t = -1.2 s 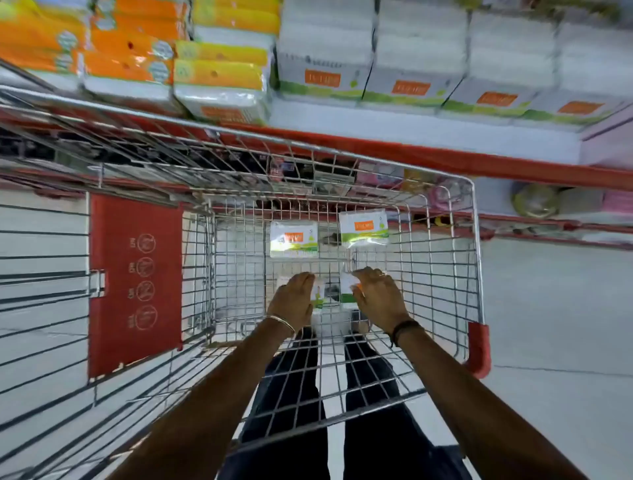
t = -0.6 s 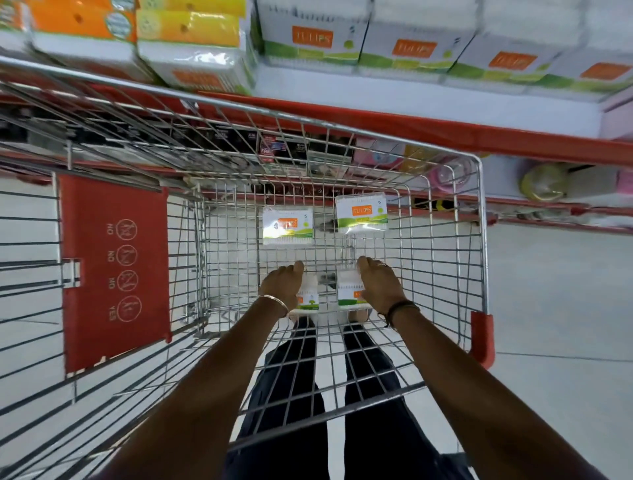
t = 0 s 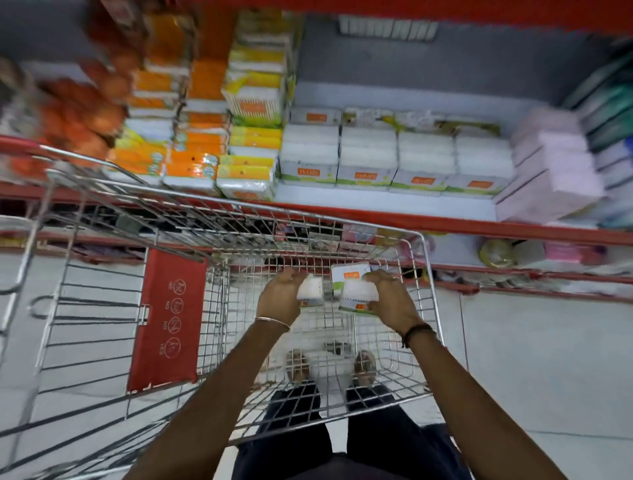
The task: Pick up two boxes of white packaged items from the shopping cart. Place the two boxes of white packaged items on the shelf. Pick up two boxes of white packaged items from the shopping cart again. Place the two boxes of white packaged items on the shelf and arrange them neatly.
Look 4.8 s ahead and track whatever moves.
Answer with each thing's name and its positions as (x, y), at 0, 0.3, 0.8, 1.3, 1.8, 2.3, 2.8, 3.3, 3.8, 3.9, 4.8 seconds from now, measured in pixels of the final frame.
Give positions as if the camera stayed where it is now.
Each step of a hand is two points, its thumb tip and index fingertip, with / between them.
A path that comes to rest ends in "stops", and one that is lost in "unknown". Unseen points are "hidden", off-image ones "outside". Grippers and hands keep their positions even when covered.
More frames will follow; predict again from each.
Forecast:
white Tulips cotton swab box: (304, 290) (304, 238) (313, 189) (311, 185) stops
white Tulips cotton swab box: (361, 295) (369, 243) (369, 188) stops
white Tulips cotton swab box: (295, 287) (295, 287) (295, 287) (295, 287) (295, 287) (295, 287) (299, 294) (309, 289) (352, 255) (372, 243) (448, 195)
white Tulips cotton swab box: (350, 275) (350, 275) (350, 275) (350, 275) (350, 275) (350, 275) (348, 290) (354, 290) (407, 255) (431, 243) (488, 196)
left hand: (292, 304)/(303, 280) (292, 253)/(301, 221) (302, 212)/(314, 175) (295, 204)/(312, 178) (310, 225)/(317, 215) (299, 290)/(300, 265) (291, 301)/(293, 280) (294, 301)/(310, 278) (335, 266)/(349, 232) (350, 252)/(369, 215) (425, 206)/(450, 174)
right hand: (372, 306)/(365, 277) (380, 255)/(372, 224) (380, 201)/(374, 168) (375, 198)/(363, 168) (358, 242)/(355, 232) (346, 286)/(349, 262) (355, 294)/(350, 275) (357, 301)/(356, 277) (416, 272)/(410, 239) (437, 260)/(433, 224) (496, 207)/(489, 176)

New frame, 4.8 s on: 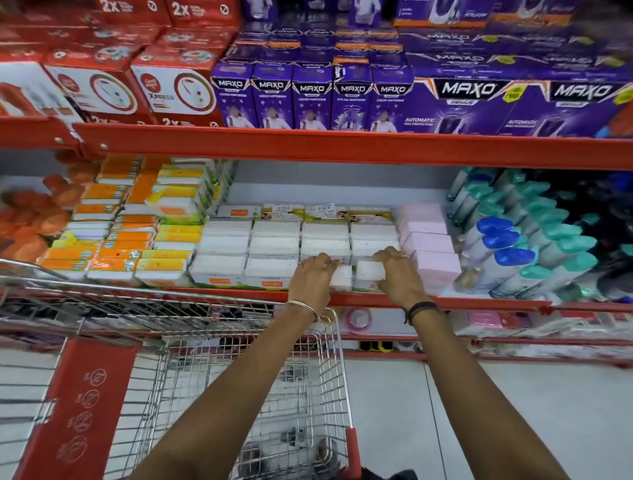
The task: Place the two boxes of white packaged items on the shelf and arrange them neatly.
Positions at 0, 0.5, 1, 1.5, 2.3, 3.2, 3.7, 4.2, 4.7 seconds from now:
white Tulips cotton swab box: (331, 276) (328, 273) (326, 273) (326, 268) (321, 268) stops
left hand: (317, 286)/(336, 257) (317, 286)/(333, 264) (325, 267)/(314, 285) (325, 259)/(313, 278) (219, 265)/(219, 279) (219, 239)/(220, 239) (236, 248)/(237, 229) (245, 248)/(245, 227) (312, 258)/(304, 232)
right hand: (381, 283)/(373, 256) (379, 285)/(373, 258) (377, 274)/(375, 286) (377, 265)/(374, 273) (271, 271)/(275, 278) (260, 242)/(281, 240) (256, 248)/(266, 227) (294, 240)/(305, 221) (344, 249)/(354, 233)

